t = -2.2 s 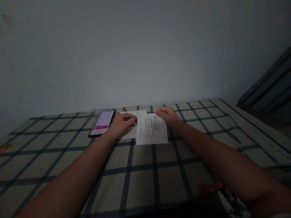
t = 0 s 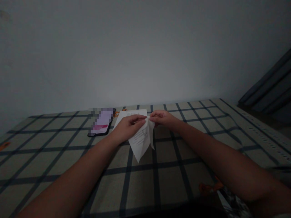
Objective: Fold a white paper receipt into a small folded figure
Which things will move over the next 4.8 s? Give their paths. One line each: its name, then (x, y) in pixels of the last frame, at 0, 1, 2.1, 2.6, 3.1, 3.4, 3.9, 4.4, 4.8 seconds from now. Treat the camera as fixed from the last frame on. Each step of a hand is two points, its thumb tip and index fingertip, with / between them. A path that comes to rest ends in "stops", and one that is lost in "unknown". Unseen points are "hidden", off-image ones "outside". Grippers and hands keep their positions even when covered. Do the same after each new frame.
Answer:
white printed paper sheet: (141, 138) (141, 146) (141, 147) (140, 148) (141, 148) (139, 145) (140, 148) stops
left hand: (146, 122)/(148, 119) (146, 126)/(146, 127) stops
right hand: (150, 120)/(150, 120) (150, 126)/(149, 124) (148, 127)/(147, 127) (149, 128)/(147, 127) (148, 128)/(148, 127) (148, 125)/(146, 124) (148, 128)/(148, 128) stops

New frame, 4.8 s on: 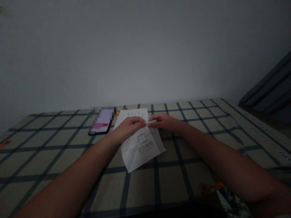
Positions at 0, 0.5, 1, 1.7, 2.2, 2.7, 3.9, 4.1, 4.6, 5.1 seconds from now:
white printed paper sheet: (142, 145) (141, 145) (141, 144) (141, 143) (142, 142) (142, 142) (142, 142) (142, 139) (142, 142) (142, 139)

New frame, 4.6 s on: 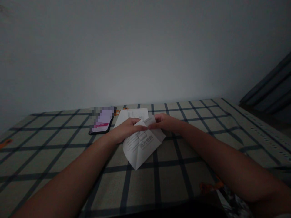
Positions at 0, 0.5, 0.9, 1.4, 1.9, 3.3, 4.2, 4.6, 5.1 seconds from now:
white printed paper sheet: (142, 141) (142, 139) (142, 140) (141, 141) (142, 137) (140, 142) (141, 135) (145, 121) (143, 128)
narrow white paper strip: hidden hidden hidden hidden hidden hidden (153, 114) (159, 106) (154, 113)
left hand: (147, 129)/(149, 128) (147, 125)/(148, 125) (146, 128)/(148, 125) (147, 130)/(148, 129) (147, 126)/(147, 125) (148, 132)/(147, 130) (145, 119)/(144, 113) (133, 108)/(139, 108) (145, 123)/(147, 120)
right hand: (149, 129)/(146, 127) (149, 126)/(145, 123) (149, 128)/(146, 126) (149, 130)/(146, 127) (149, 127)/(145, 124) (150, 132)/(145, 130) (151, 123)/(147, 120) (153, 113)/(149, 111) (150, 122)/(146, 119)

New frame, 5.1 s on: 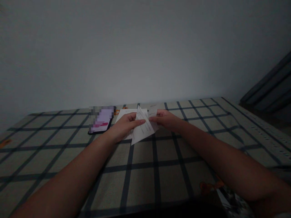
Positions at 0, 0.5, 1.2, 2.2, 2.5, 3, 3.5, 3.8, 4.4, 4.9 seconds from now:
white printed paper sheet: (142, 127) (139, 128) (138, 127) (138, 126) (138, 126) stops
narrow white paper strip: (153, 113) (152, 114) (152, 116) (152, 115) (153, 114) (151, 114) (152, 113) (150, 111) (159, 115) (153, 111)

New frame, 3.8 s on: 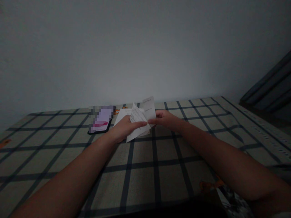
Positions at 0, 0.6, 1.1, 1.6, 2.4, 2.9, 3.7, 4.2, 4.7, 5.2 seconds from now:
white printed paper sheet: (138, 124) (137, 123) (138, 123) (137, 122) (138, 122) (137, 122) (134, 119) (133, 117) (140, 115) (148, 106)
narrow white paper strip: (150, 111) (159, 114) (152, 111) (161, 115) (151, 110) (151, 109) (155, 110) (161, 110) (159, 106) (159, 106)
left hand: (146, 124)/(146, 119) (146, 122)/(146, 118) (147, 124)/(147, 117) (146, 123)/(146, 118) (147, 125)/(146, 119) (145, 124)/(145, 119) (142, 116)/(142, 114) (137, 118)/(138, 109) (142, 112)/(140, 106) (148, 111)/(143, 100)
right hand: (149, 123)/(146, 120) (148, 123)/(148, 121) (149, 122)/(148, 122) (148, 122)/(150, 123) (149, 124)/(148, 123) (149, 123)/(147, 122) (152, 116)/(152, 116) (162, 115)/(160, 102) (156, 111)/(157, 114) (153, 110)/(155, 116)

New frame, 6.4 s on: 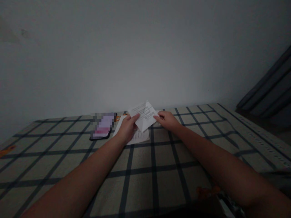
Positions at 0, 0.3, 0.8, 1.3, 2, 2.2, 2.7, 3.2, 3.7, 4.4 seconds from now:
white printed paper sheet: (144, 116) (144, 115) (142, 115) (144, 114) (144, 116) (144, 118) (146, 120) (145, 121) stops
left hand: (140, 114)/(141, 112) (135, 113)/(140, 112) (139, 121)/(138, 109) (142, 123)/(145, 113) (150, 124)/(149, 116) (149, 123)/(148, 118) (147, 122)/(147, 122) stops
right hand: (154, 117)/(158, 122) (155, 117)/(157, 119) (154, 123)/(148, 121) (151, 124)/(148, 124) (152, 119)/(151, 121) (152, 118)/(151, 119) (152, 116)/(152, 118) (152, 118)/(154, 123) (152, 118)/(154, 124) (155, 115)/(156, 121)

